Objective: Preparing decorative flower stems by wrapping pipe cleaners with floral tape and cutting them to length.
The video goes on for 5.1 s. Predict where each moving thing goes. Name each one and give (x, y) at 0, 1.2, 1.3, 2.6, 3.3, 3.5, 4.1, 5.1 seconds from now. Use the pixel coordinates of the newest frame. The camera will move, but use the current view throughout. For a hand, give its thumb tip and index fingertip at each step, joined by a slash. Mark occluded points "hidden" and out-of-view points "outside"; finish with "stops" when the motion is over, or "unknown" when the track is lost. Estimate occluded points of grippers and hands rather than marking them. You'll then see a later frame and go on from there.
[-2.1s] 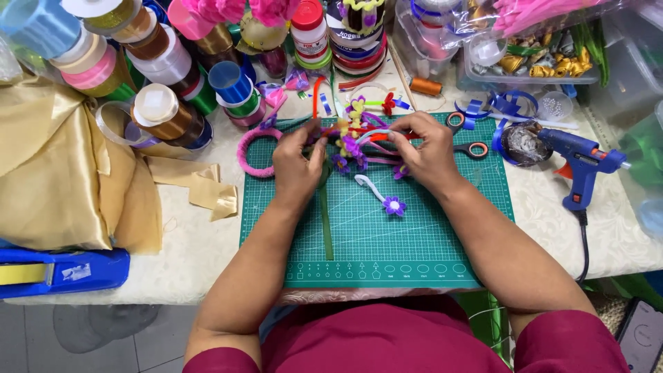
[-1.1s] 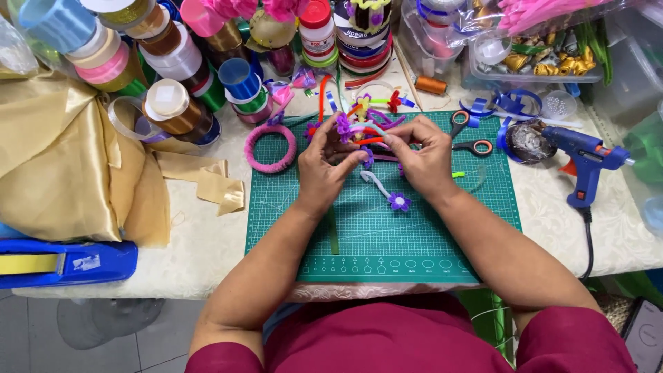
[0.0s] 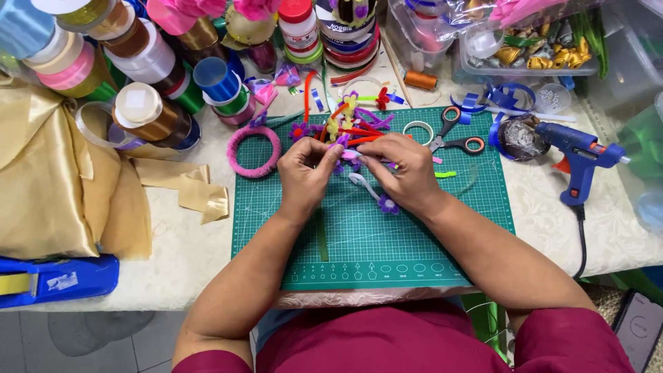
purple pipe-cleaner flower with light blue stem: (342, 150) (322, 132) (321, 131) (329, 130) (338, 137) (337, 136) (332, 137) (334, 140)
black and orange scissors: (443, 141) (429, 133) (428, 132) (365, 153) (355, 158) (354, 157) (349, 160) (350, 161)
left hand: (340, 145)/(335, 150) (313, 131)/(317, 118) (314, 131)/(317, 118) (322, 137)/(320, 129) (335, 147)/(330, 137) (332, 146)/(327, 139) (330, 145)/(325, 130) (329, 145)/(326, 130)
right hand: (359, 155)/(356, 149) (452, 149)/(441, 116) (445, 151)/(443, 119) (379, 181)/(397, 143) (363, 186)/(380, 158) (362, 182)/(382, 162) (360, 184)/(376, 166) (361, 184)/(378, 173)

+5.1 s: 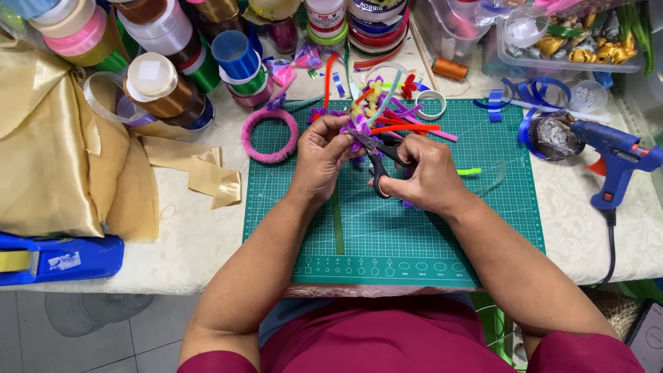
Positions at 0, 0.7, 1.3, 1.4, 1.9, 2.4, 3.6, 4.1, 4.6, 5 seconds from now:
purple pipe-cleaner flower with light blue stem: (358, 130) (362, 132) (362, 135) (362, 134) (361, 133) (363, 127) (378, 145) (389, 149) (390, 144) (384, 141)
black and orange scissors: (377, 152) (378, 153) (379, 154) (380, 154) (401, 148) (464, 116) stops
left hand: (354, 134)/(351, 118) (356, 137)/(353, 124) (358, 139)/(355, 125) (358, 139)/(355, 126) (357, 135)/(357, 121) (356, 131)/(362, 111) (374, 141)/(375, 129) (383, 155)/(378, 141) (386, 148)/(385, 134) (382, 149)/(377, 134)
right hand: (384, 178)/(403, 166) (384, 180)/(402, 162) (386, 181)/(403, 160) (389, 179)/(404, 162) (391, 178)/(415, 156) (470, 141)/(493, 120) (399, 138)/(405, 126) (385, 153)/(392, 139) (395, 144)/(400, 130) (389, 146)/(393, 138)

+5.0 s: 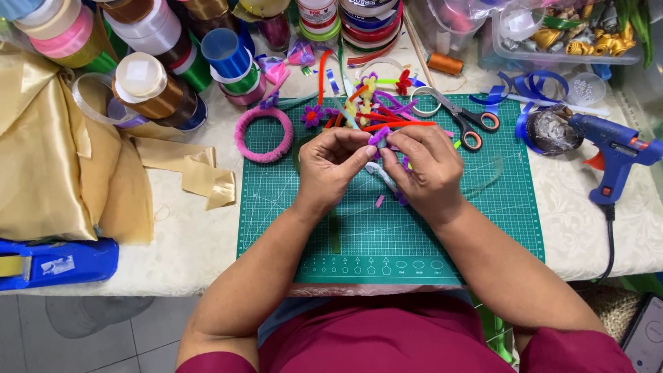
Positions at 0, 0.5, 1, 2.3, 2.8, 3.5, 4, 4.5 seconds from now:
blue hot glue gun: (615, 150) (615, 150) (615, 150) (615, 150) (615, 150) (615, 146) (522, 190) (458, 188)
right hand: (383, 144)/(386, 137) (387, 139)/(385, 133) (384, 139)/(381, 136) (385, 139)/(380, 134) (399, 155)/(406, 130) (586, 157)/(600, 153) (505, 204)/(506, 184) (449, 196)/(453, 200)

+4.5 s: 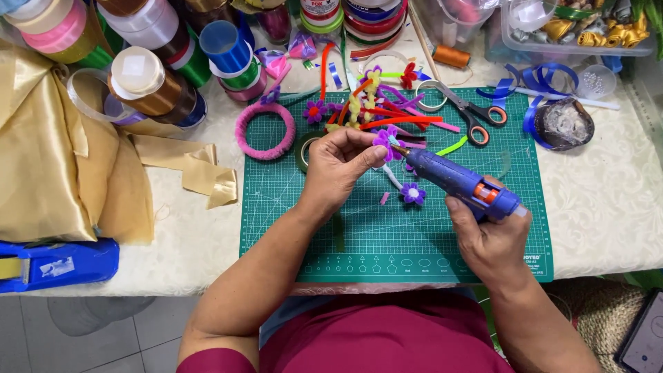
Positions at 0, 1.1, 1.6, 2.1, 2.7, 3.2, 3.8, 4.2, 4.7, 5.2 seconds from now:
blue hot glue gun: (466, 186) (473, 187) (616, 133) (613, 142) stops
left hand: (386, 150)/(381, 136) (384, 150)/(380, 139) (373, 143)/(370, 136) (370, 139)/(368, 131) (377, 143)/(372, 131) (378, 144)/(377, 135) (381, 147)/(377, 131) (387, 148)/(382, 130) (385, 148)/(385, 147) (385, 146)/(383, 151)
right hand: (456, 194)/(459, 198) (467, 204)/(483, 191) (598, 139)/(594, 147) (620, 148)/(617, 136) (404, 142)/(387, 135) (404, 145)/(383, 141) (383, 161)/(387, 147) (396, 147)/(395, 144) (387, 150)/(384, 157) (392, 148)/(390, 150)

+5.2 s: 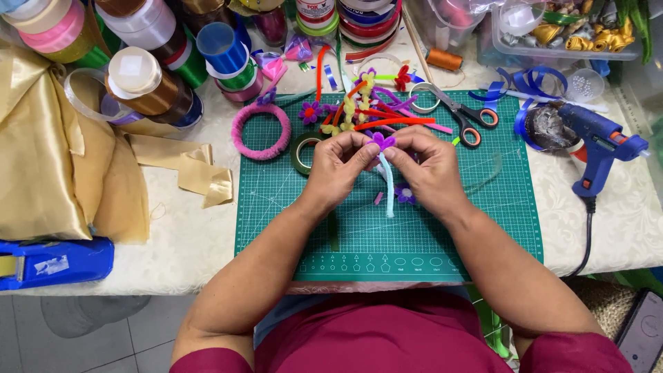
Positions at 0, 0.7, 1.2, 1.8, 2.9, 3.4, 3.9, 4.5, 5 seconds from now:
purple pipe-cleaner flower with light blue stem: (380, 145) (388, 147) (388, 150) (390, 150) (387, 153) (379, 158) (385, 156) (371, 156) (334, 154)
left hand: (380, 145)/(379, 150) (385, 149)/(385, 152) (386, 152)/(386, 157) (387, 152)/(387, 155) (389, 160)/(384, 157) (378, 148)/(380, 134) (384, 154)/(374, 133) (374, 153)/(362, 122) (335, 147)/(343, 128)
right hand: (387, 146)/(386, 149) (393, 142)/(389, 150) (387, 146)/(386, 150) (388, 148)/(387, 151) (387, 153)/(385, 155) (387, 159)/(386, 154) (385, 158)/(387, 149) (419, 133)/(409, 129) (419, 120)/(411, 116)

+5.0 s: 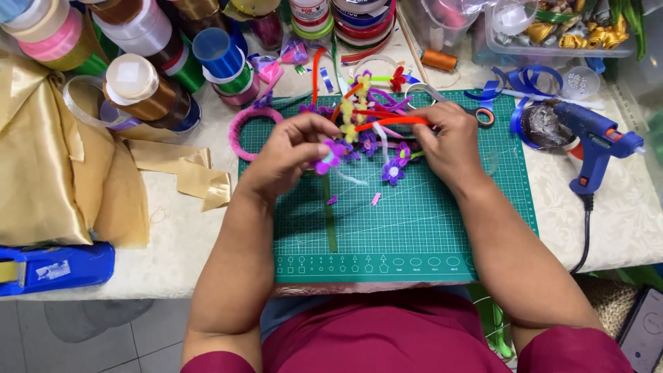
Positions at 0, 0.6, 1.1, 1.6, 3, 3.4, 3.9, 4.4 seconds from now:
purple pipe-cleaner flower with light blue stem: (329, 156) (349, 140) (349, 140) (349, 140) hidden hidden hidden hidden
green floral tape roll: (307, 156) (307, 156) (310, 156) (314, 151) (380, 112) (379, 111) (363, 116) (355, 114)
yellow pipe-cleaner flowers with red stems: (377, 119) (391, 111) stops
left hand: (330, 149)/(338, 130) (316, 114)/(318, 107) (321, 181)/(313, 155) (316, 176)/(314, 168) (386, 135)/(382, 127) (383, 141)/(386, 120) (357, 119)/(367, 110) (343, 110)/(353, 108)
right hand: (415, 121)/(407, 117) (431, 112)/(424, 109) (430, 256)/(417, 227) (381, 171)/(373, 160) (392, 137)/(393, 137) (387, 140)/(389, 137) (379, 147)/(381, 142) (383, 146)/(378, 144)

